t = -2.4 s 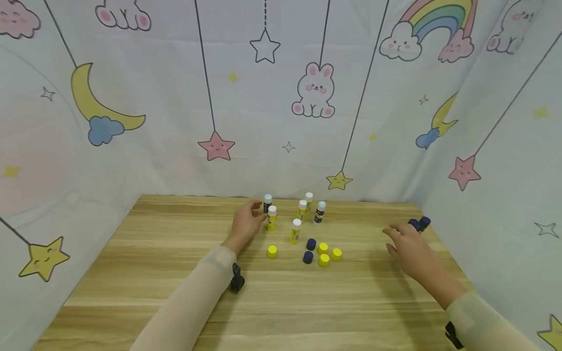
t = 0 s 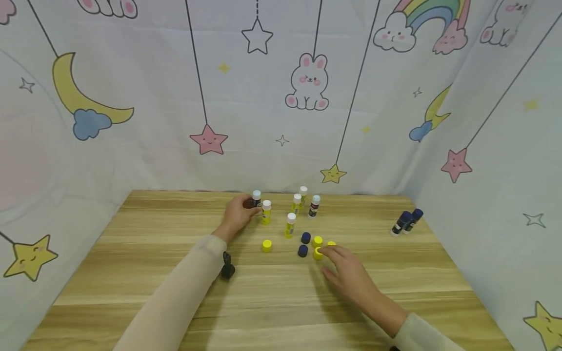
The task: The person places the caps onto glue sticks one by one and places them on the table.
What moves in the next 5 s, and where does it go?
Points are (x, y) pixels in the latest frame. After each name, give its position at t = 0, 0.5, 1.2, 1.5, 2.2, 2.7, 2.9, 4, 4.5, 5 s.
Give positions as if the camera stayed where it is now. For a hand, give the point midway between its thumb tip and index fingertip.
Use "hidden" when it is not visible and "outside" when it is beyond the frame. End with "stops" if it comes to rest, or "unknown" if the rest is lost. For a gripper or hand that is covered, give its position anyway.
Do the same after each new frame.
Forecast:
dark blue glue stick: (256, 199) (249, 205) (252, 215) (251, 217) (250, 223) (253, 227) (254, 228) (257, 235) (261, 238) (263, 240)
dark blue cap: (303, 251) (303, 251) (303, 251) (302, 252) (299, 251) (297, 246) (297, 244) (292, 240) (288, 240) (284, 240)
left hand: (255, 203) (248, 209) (250, 219) (249, 221) (247, 227) (251, 230) (251, 231) (253, 235) (256, 238) (256, 241)
right hand: (314, 258) (309, 253) (297, 250) (296, 250) (290, 250) (289, 245) (288, 243) (288, 238) (284, 240) (279, 240)

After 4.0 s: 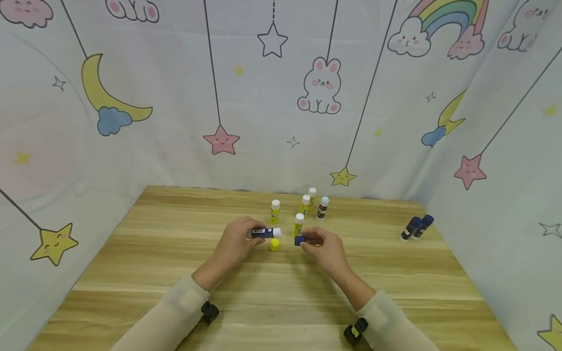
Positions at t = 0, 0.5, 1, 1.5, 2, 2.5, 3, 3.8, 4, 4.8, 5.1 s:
dark blue glue stick: (265, 233) (270, 236) (271, 239) (272, 239) (273, 241) (274, 242) (274, 242) (275, 243) (277, 243) (281, 244) (296, 239)
dark blue cap: (299, 240) (296, 239) (291, 239) (292, 240) (289, 241) (290, 242) (291, 242) (291, 243) (292, 243) (297, 242) (313, 237)
left hand: (261, 233) (264, 236) (264, 238) (266, 240) (268, 241) stops
right hand: (296, 238) (291, 239) (287, 239) (287, 238) (286, 240) (286, 240) (286, 240) (286, 242) (288, 241) (293, 240) (310, 235)

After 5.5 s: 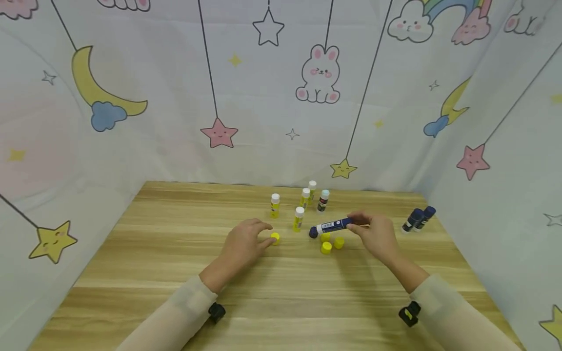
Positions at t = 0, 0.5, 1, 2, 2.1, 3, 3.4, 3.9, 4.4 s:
dark blue glue stick: (330, 226) (380, 219) (395, 220) stops
dark blue cap: (347, 222) (391, 209) (399, 209) hidden hidden (403, 213) stops
left hand: (270, 234) (272, 234) (277, 237) (295, 242) (297, 243) (304, 246) (307, 244) (311, 243) (316, 240)
right hand: (342, 220) (379, 208) (390, 209) (382, 207) (372, 207) (338, 212) (332, 209) (322, 206) (315, 203)

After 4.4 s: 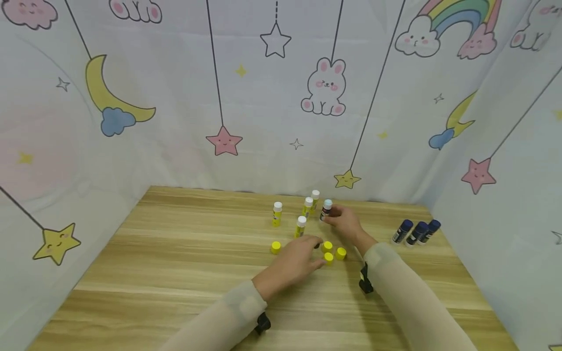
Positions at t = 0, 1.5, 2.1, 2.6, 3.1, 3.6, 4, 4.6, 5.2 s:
dark blue glue stick: (326, 211) (330, 212) (336, 216) (337, 221) (338, 225) (327, 233) (321, 235) (315, 238) (306, 239)
dark blue cap: (317, 244) hidden hidden hidden (316, 238) (298, 236) (287, 234) (284, 235) (283, 235)
left hand: (319, 249) (317, 241) (317, 244) (314, 244) (314, 238) (296, 233) (283, 233) stops
right hand: (318, 212) (323, 212) (328, 218) (328, 222) (329, 228) (321, 235) (316, 238) (312, 240) (308, 240)

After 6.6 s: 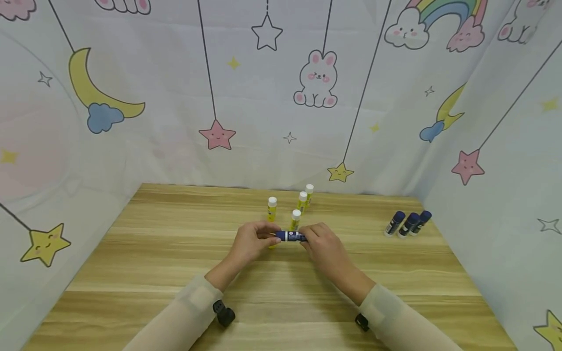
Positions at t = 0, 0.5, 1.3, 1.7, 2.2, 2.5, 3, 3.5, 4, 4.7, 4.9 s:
dark blue glue stick: (295, 236) (295, 235) (295, 238) (296, 239) (296, 239) (298, 240) (324, 236) (342, 233) (371, 226) (380, 226) (380, 226)
dark blue cap: (280, 235) (281, 235) (282, 238) (283, 239) (288, 235) (292, 235) (316, 230) (347, 223) (377, 216) (385, 215) (384, 215)
left hand: (276, 234) (277, 233) (278, 236) (279, 236) (285, 234) (289, 234) (284, 230) (267, 221) (256, 215) (257, 211) (258, 210)
right hand: (295, 235) (295, 235) (295, 238) (296, 239) (289, 237) (287, 236) (308, 231) (335, 224) (365, 214) (375, 213) (376, 211)

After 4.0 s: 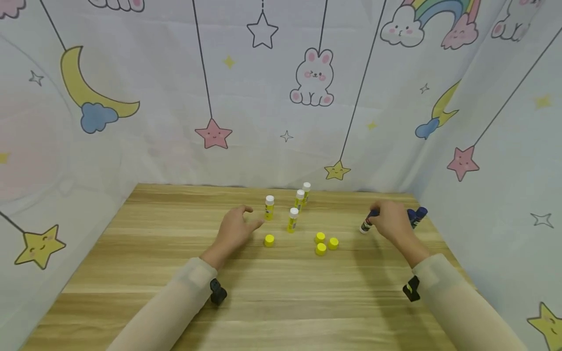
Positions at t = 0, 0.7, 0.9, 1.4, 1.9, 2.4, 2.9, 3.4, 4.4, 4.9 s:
yellow glue stick: (270, 208) (270, 208) (270, 208) (270, 208) (269, 207) (269, 205) (269, 205) (262, 205) (254, 217) (254, 220)
left hand: (254, 215) (254, 210) (256, 209) (263, 206) (267, 205) (266, 208) (265, 207) (260, 208) (251, 220) (251, 222)
right hand: (362, 212) (372, 210) (373, 208) (374, 209) (369, 214) (362, 221) (358, 225) (341, 230) (324, 239) (326, 236)

